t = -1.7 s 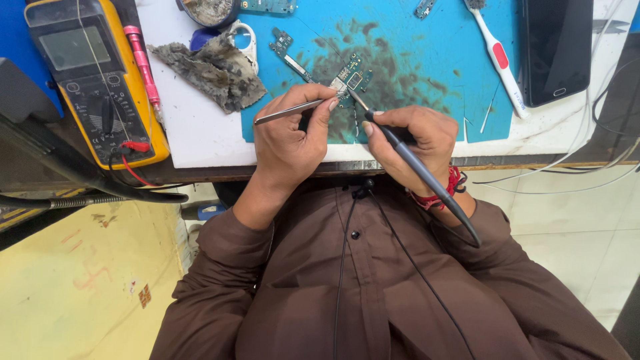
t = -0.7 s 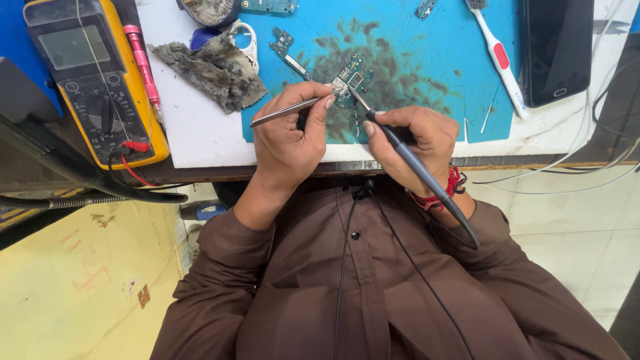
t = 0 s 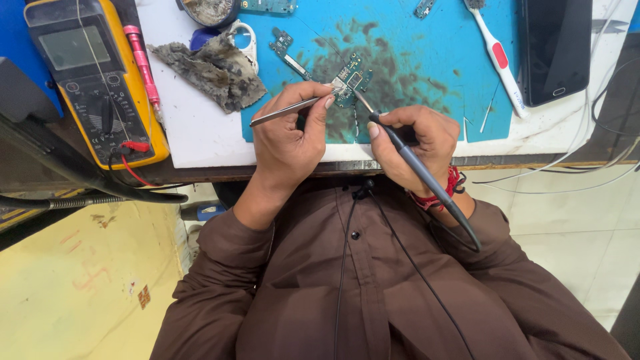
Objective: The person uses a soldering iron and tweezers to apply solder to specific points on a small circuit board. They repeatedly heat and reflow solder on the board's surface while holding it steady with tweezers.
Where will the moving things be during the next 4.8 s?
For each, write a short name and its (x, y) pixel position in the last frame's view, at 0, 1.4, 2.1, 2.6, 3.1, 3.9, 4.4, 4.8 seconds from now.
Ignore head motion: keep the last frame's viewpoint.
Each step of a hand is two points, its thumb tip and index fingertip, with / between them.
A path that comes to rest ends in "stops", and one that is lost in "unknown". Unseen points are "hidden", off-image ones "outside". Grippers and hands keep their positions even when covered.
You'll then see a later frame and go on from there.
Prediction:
right hand: (376, 124)/(386, 118) (374, 127)/(385, 124) (373, 128)/(385, 125) (372, 129)/(385, 126) (368, 131)/(381, 128) stops

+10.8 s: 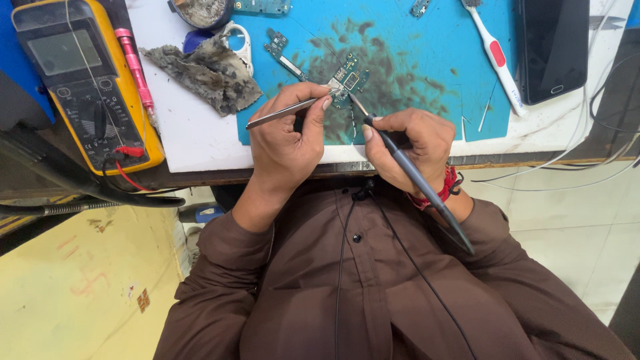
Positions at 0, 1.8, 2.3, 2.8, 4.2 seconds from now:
metal tweezers: (288, 111) (285, 25) (285, 25) (285, 25) (253, 55)
left hand: (327, 98)/(323, 89) (289, 75)/(268, 47) unknown

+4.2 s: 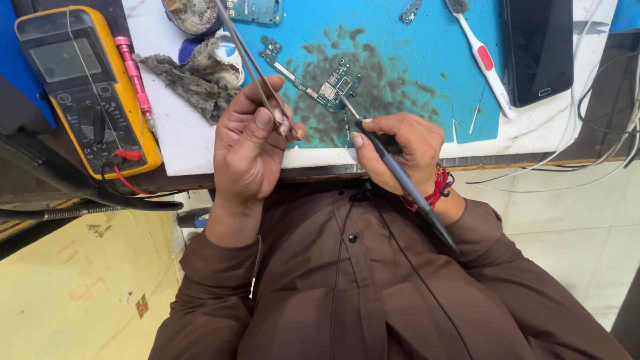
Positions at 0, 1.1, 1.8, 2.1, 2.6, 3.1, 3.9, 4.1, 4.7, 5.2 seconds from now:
metal tweezers: (248, 60) (262, 111) (276, 115) stops
left hand: (264, 112)/(276, 83) (299, 109)/(287, 99) (310, 109)/(299, 103) stops

